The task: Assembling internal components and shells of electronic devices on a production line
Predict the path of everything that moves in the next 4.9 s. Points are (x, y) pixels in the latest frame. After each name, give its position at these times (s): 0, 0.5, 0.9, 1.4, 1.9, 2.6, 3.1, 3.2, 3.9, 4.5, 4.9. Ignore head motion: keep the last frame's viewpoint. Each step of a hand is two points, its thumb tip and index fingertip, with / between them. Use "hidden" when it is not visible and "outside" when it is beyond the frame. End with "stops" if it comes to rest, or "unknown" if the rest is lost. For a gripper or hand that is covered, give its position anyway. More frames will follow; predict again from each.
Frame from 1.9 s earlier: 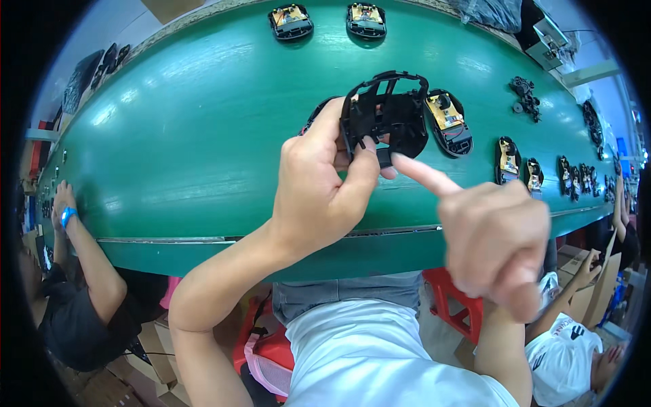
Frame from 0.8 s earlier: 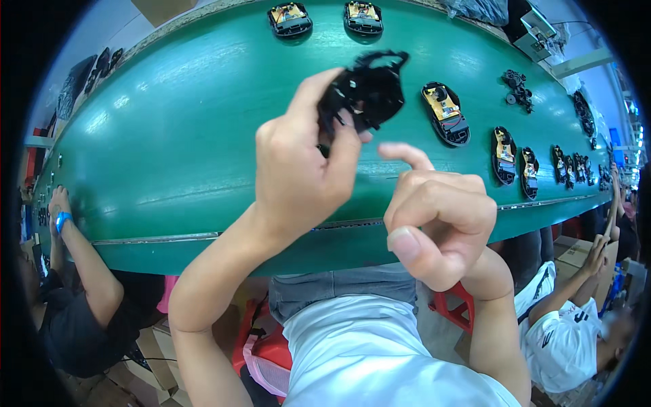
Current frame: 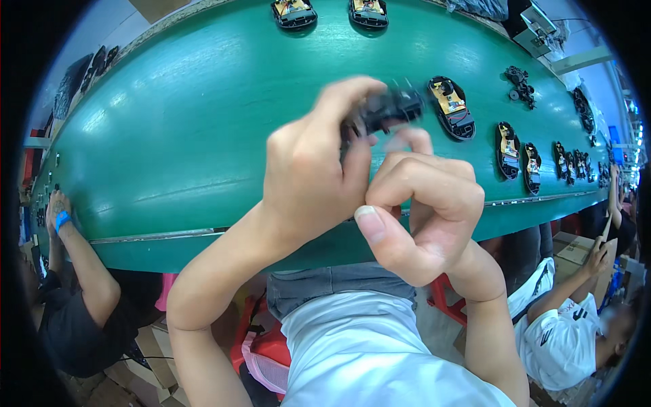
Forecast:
black plastic mouse shell frame: (381, 110) (402, 149) (407, 183) (435, 191) (416, 94) (420, 128) (400, 97) (411, 120) (409, 118) (403, 135) (407, 137)
left hand: (351, 115)/(360, 78) (361, 123)/(381, 73) (386, 147)/(373, 132) (363, 167)/(390, 173) (369, 118)/(386, 108) (390, 175)/(379, 138) (378, 166)/(369, 120) (366, 160)/(366, 114) (375, 166)/(364, 135) (369, 188)/(347, 149) (372, 198)/(338, 165)
right hand: (361, 229)/(377, 230) (381, 143)/(404, 79) (419, 222)/(435, 155) (429, 216)/(444, 143) (400, 106)/(410, 78) (398, 126)/(393, 103) (401, 140)/(398, 92) (403, 138)/(399, 90) (366, 127)/(383, 97) (372, 142)/(397, 98) (379, 152)/(389, 101)

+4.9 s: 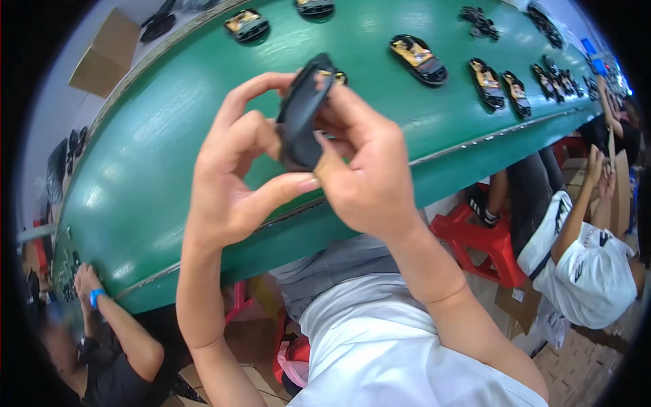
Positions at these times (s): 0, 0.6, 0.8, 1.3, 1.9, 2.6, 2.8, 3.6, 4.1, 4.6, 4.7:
black plastic mouse shell frame: (305, 112) (304, 116) (307, 121) (311, 128) (285, 95) (404, 93) (490, 99) (556, 98) stops
mouse base with yellow circuit board: (334, 79) (334, 79) (334, 79) (334, 79) (334, 79) (334, 79) (334, 79) (334, 79) (331, 79) (329, 79) (314, 88)
mouse base with yellow circuit board: (418, 59) (418, 59) (418, 59) (418, 59) (418, 59) (418, 59) (418, 59) (418, 59) (418, 74) (368, 111) (356, 123)
bunch of black scroll wheels: (479, 22) (479, 22) (479, 22) (479, 22) (479, 22) (479, 22) (479, 22) (479, 22) (479, 22) (483, 24) (488, 35)
left hand: (313, 184)/(269, 164) (317, 190)/(277, 164) (319, 197)/(279, 170) (321, 203)/(275, 176) (247, 135)/(300, 111) (299, 142)/(315, 123) (299, 147)/(312, 131) (333, 136)/(349, 107) (372, 94)/(369, 56) (361, 125)/(374, 90) (349, 138)/(361, 106)
right hand: (306, 136)/(301, 83) (301, 135)/(298, 95) (302, 145)/(302, 104) (318, 156)/(303, 120) (334, 122)/(320, 93) (418, 107)/(395, 94) (501, 115)/(486, 100) (502, 96)/(506, 85) (428, 114)/(432, 75) (476, 25)/(490, 11) (481, 14)/(510, 15)

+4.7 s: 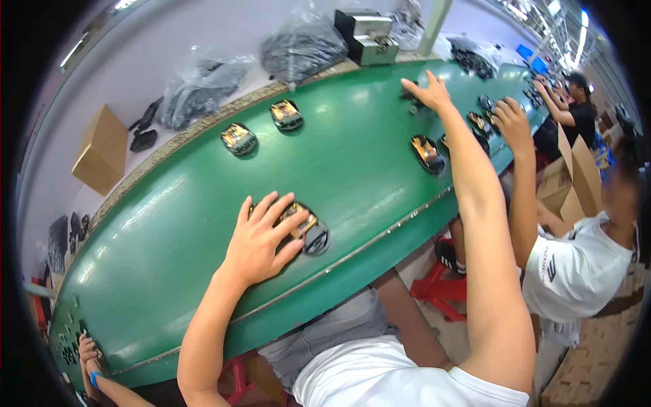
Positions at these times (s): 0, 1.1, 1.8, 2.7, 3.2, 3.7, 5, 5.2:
mouse base with yellow circuit board: (260, 216) hidden hidden (222, 253) (222, 253) (222, 253) (243, 268) (245, 269)
mouse base with yellow circuit board: (304, 227) (268, 250) (271, 245) stops
mouse base with yellow circuit board: (239, 139) (239, 139) (239, 139) (205, 149) (159, 269) (176, 272) stops
mouse base with yellow circuit board: (286, 115) (286, 115) (286, 115) (246, 130) (201, 255) hidden (211, 235) (211, 235)
bunch of black scroll wheels: (415, 99) (391, 93) (338, 80) (335, 96) (296, 174) (284, 181) (260, 190) (260, 190)
left hand: (298, 243)/(303, 215) (264, 268)/(264, 240) (272, 267)/(271, 238) (261, 145)/(259, 124) (210, 279)/(207, 246) (240, 252)/(234, 225) (252, 257)/(243, 251) (252, 258)/(243, 252)
right hand: (401, 84)/(429, 70) (374, 102)/(381, 71) (328, 83)/(330, 77) (323, 99)/(324, 95) (288, 180)/(279, 171) (271, 195)/(264, 182) (265, 253)/(255, 241) (264, 253)/(254, 244)

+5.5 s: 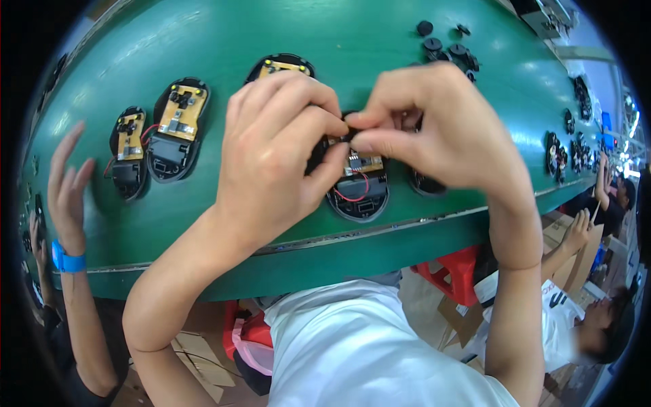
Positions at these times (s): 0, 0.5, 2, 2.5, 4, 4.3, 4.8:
mouse base with yellow circuit board: (357, 175) (355, 184) (413, 201) stops
mouse base with yellow circuit board: (177, 128) (177, 128) (177, 128) (177, 128) (177, 128) (211, 126) (241, 150)
mouse base with yellow circuit board: (280, 73) (280, 73) (303, 129) (317, 151) (367, 156) stops
black scroll wheel: (349, 133) (351, 136) (395, 139) stops
black scroll wheel: hidden hidden (462, 11) (332, 91) (320, 120) stops
black scroll wheel: hidden hidden hidden hidden hidden (445, 38) (358, 63)
left hand: (331, 143)/(333, 130) (332, 141)/(329, 129) (272, 123)/(290, 99) (296, 126)/(299, 106) (285, 112)/(302, 82) (189, 90)/(191, 75) (221, 123)/(226, 102)
right hand: (368, 132)/(373, 115) (374, 162)/(373, 143) (446, 23)/(453, 8) (339, 100)/(333, 73) (376, 86)/(379, 59) (442, 42)/(453, 30) (361, 78)/(351, 51)

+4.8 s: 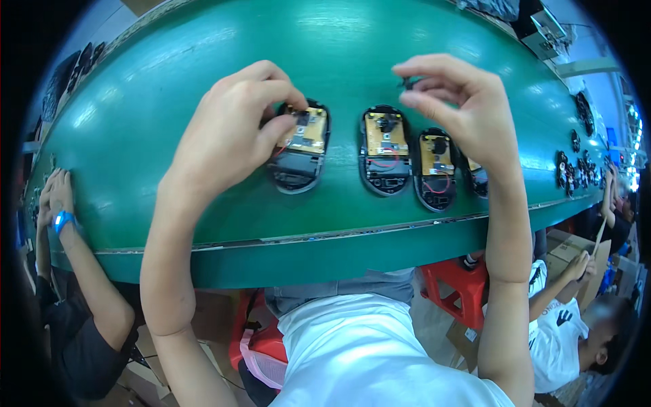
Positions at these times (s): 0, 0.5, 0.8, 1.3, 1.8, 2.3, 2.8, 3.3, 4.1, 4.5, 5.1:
mouse base with yellow circuit board: (300, 146) (339, 154) (347, 155) (350, 157) (358, 158) (360, 154) (370, 155) (369, 157) (385, 148) stops
mouse base with yellow circuit board: (228, 129) (228, 129) (228, 129) (228, 129) (228, 129) (228, 129) (228, 129) (228, 129) (269, 132) (315, 139) (337, 138)
black scroll wheel: (408, 83) (361, 117) (377, 108) (361, 120) (371, 117) (350, 117) (356, 117) (364, 116) (408, 117) stops
black scroll wheel: hidden hidden hidden hidden hidden hidden hidden hidden (478, 86) (467, 72) (360, 104)
left hand: (285, 118)/(292, 101) (331, 126)/(327, 110) (338, 126)/(334, 109) (340, 124)/(346, 91) (348, 122)/(357, 92) (346, 125)/(343, 106) (351, 124)/(347, 113) (359, 121)/(358, 110) (269, 108)/(268, 95) (287, 110)/(293, 99) (327, 118)/(332, 96)
right hand: (410, 96)/(402, 73) (357, 127)/(351, 103) (370, 123)/(360, 97) (362, 129)/(361, 108) (372, 125)/(372, 108) (362, 122)/(361, 107) (369, 121)/(371, 110) (375, 118)/(373, 108) (480, 92)/(482, 79) (465, 80)/(460, 62) (358, 113)/(350, 91)

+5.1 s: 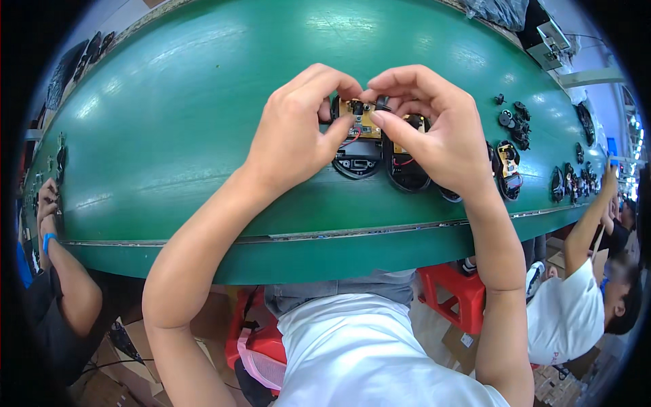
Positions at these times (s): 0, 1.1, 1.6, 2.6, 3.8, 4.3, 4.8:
mouse base with yellow circuit board: (491, 165) (491, 165) (491, 165) (491, 165) (491, 165) (500, 161) (510, 166)
mouse base with yellow circuit board: (409, 153) (409, 153) (409, 153) (409, 153) (409, 153) (452, 154) (466, 158)
mouse base with yellow circuit board: (451, 190) (451, 190) (451, 190) (451, 190) (451, 190) (481, 164) (481, 165)
mouse base with yellow circuit board: (357, 137) (367, 141) (365, 145) (380, 151) (379, 130) (384, 108) (403, 157)
black scroll wheel: (480, 154) (480, 154) (480, 154) (480, 154) (480, 154) (494, 143) (489, 139)
black scroll wheel: (434, 133) (434, 133) (434, 133) (434, 133) (434, 133) (469, 141) (485, 145)
black scroll wheel: (382, 105) (373, 107) (367, 110) (379, 116) (378, 104) hidden hidden
left hand: (347, 116)/(353, 95) (358, 113)/(372, 78) (362, 115)/(365, 83) (376, 116)/(380, 85) (364, 133)/(371, 87) (410, 204)/(451, 158) (408, 177)/(448, 139)
right hand: (380, 113)/(374, 91) (380, 112)/(383, 102) (382, 113)/(382, 98) (412, 112)/(410, 102) (475, 162)/(496, 115) (487, 189)/(510, 158) (533, 145)/(555, 121)

